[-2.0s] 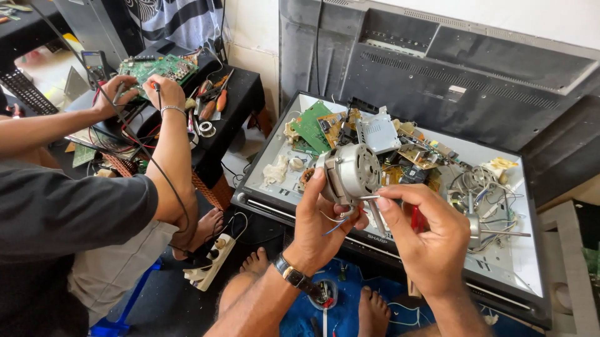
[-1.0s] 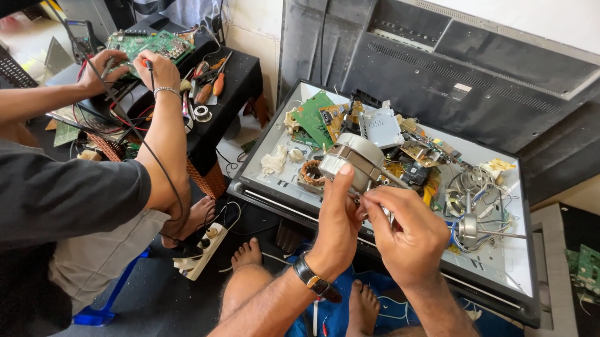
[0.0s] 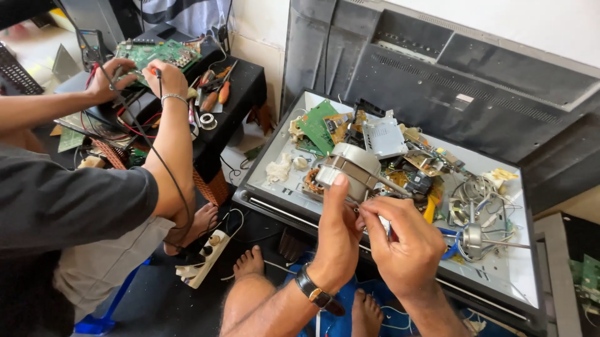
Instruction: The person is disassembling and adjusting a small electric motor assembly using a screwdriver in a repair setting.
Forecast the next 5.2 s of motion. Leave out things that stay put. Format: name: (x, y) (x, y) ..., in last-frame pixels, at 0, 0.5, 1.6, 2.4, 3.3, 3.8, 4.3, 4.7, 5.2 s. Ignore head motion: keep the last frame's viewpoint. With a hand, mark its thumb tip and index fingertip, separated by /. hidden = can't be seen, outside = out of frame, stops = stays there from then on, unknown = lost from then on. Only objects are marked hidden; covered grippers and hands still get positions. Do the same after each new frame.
small silver electric motor with wires: (350, 172) (351, 172) (357, 183) (341, 179) (347, 185) (369, 193) (371, 208) (373, 231) (301, 213)
red-handled screwdriver: hidden hidden hidden hidden (434, 269) (444, 233) (447, 230) (457, 250) hidden
left hand: (336, 182)/(351, 199) (336, 181)/(355, 197) (337, 185)/(373, 187) (329, 178)/(364, 179) (328, 186)/(368, 189) (350, 196)/(367, 200) (367, 221)/(375, 207) (372, 254)/(363, 203) (307, 228)/(295, 193)
right hand: (366, 212)/(369, 204) (368, 209)/(370, 204) (370, 206)/(391, 174) (365, 226)/(366, 216) (401, 212)/(399, 210) (414, 210)/(419, 206) (415, 218)/(418, 206) (425, 241)/(434, 228) (311, 326)/(305, 320)

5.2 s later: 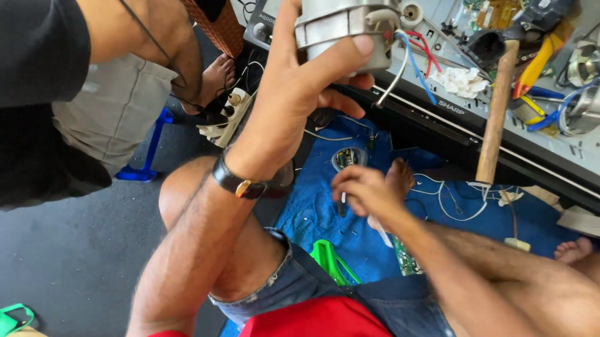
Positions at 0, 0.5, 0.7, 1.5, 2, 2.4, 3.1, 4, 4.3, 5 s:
small silver electric motor with wires: (347, 33) (292, 56) (300, 54) (539, 2) (467, 27) (501, 48) (509, 71) (528, 83) (524, 83) (509, 97)
red-handled screwdriver: hidden hidden hidden hidden (580, 128) (579, 130) hidden outside outside (598, 157)
left hand: (357, 56)/outside (300, 87)/(279, 20) (310, 94)/(290, 21) (559, 12)/outside (490, 22)/(450, 1) (521, 58)/(466, 23) (460, 83)/(460, 45) (546, 97)/(487, 57) (546, 99)/(482, 58) (537, 117)/(497, 68)
right hand: (342, 189)/(336, 183) (297, 173)/(295, 175) (299, 167)/(297, 169) (395, 178)/(386, 177) (529, 88)/(533, 75) (524, 87)/(539, 84) (565, 103)/(572, 111) (568, 118)/(581, 119) (569, 114)/(578, 118) (528, 116)/(565, 124)

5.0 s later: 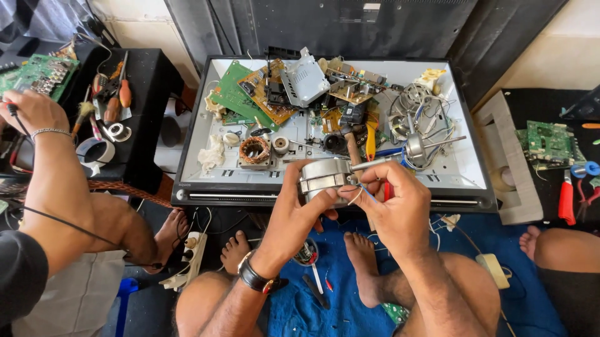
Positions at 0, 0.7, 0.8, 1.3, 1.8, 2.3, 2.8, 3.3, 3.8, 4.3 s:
small silver electric motor with wires: (325, 181) (324, 178) (320, 178) (327, 190) (338, 200) stops
red-handled screwdriver: (386, 193) (381, 209) (379, 208) (382, 208) (410, 204) (398, 203) (392, 205) (393, 207) (398, 211) hidden
left hand: (335, 190)/(317, 165) (339, 199)/(308, 155) (337, 199)/(306, 155) (322, 195)/(322, 176) (350, 224)/(332, 182) (356, 228)/(332, 184) (354, 226)/(331, 190) (354, 225)/(330, 189) (353, 223)/(329, 187) (349, 221)/(332, 191)
right hand: (340, 186)/(362, 182) (350, 193)/(347, 202) (349, 193)/(345, 201) (359, 205)/(347, 193) (372, 195)/(371, 187) (366, 199)/(362, 187) (365, 202)/(360, 190) (365, 206)/(359, 193) (368, 207)/(356, 190) (367, 204)/(351, 197)

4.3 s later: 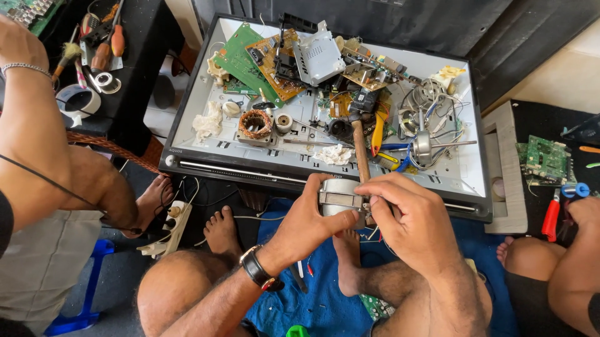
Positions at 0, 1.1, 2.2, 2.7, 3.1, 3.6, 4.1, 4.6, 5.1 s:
small silver electric motor with wires: (341, 199) (342, 206) (301, 155) (300, 149) (328, 154) (354, 160) (359, 163) (363, 163) (370, 171)
red-handled screwdriver: hidden hidden (401, 195) (360, 203) (379, 134) hidden hidden hidden hidden
left hand: (350, 218)/(334, 184) (340, 191)/(342, 192) (280, 140)/(293, 136) (277, 136)/(297, 129) (301, 144)/(320, 134) (329, 159)/(334, 139) (335, 163)/(343, 140) (339, 167)/(348, 142) (346, 178)/(360, 141)
right hand: (374, 204)/(358, 194) (359, 222)/(353, 178) (419, 166)/(412, 152) (372, 201)/(357, 182) (360, 191)/(381, 143) (342, 194)/(379, 139) (347, 198)/(386, 143) (351, 200)/(388, 146) (367, 210)/(394, 144)

